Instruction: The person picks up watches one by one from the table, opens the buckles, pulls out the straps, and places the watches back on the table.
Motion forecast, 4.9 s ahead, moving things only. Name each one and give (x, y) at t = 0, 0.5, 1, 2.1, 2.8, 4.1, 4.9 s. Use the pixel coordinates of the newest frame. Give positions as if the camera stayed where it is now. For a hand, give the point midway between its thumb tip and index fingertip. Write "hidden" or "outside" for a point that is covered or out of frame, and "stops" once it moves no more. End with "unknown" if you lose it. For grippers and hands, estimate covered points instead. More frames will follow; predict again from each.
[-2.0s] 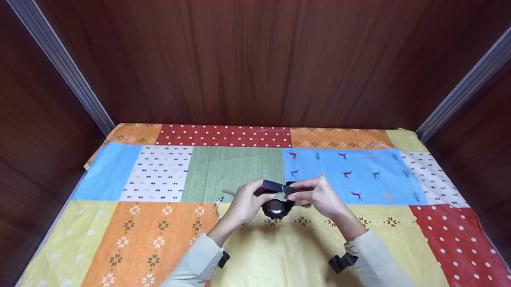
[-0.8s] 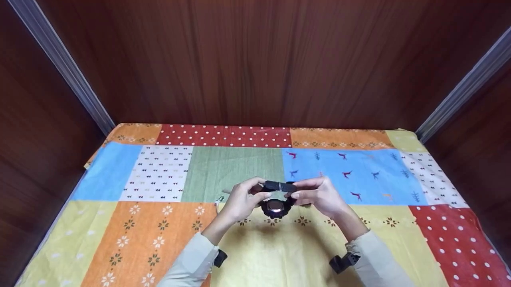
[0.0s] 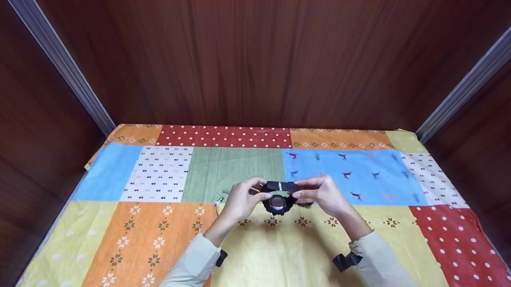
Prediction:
black wristwatch with silver buckle: (278, 200) (279, 199) (277, 201) (278, 202) (277, 202) (266, 203) (261, 202)
left hand: (274, 187) (274, 188) (272, 189) (270, 190) (263, 186) (257, 185) (253, 183)
right hand: (296, 188) (297, 188) (298, 187) (299, 187) (304, 185) (284, 185) (278, 186)

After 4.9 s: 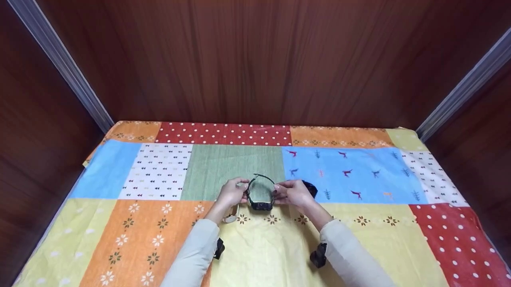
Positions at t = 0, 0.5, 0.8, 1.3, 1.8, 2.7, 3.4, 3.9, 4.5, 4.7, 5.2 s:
left hand: (253, 181) (252, 183) (251, 180) (254, 179) (263, 178) (286, 179) (293, 183) (298, 186) stops
right hand: (278, 184) (279, 186) (285, 185) (301, 180) (319, 177) (324, 191) (323, 193) stops

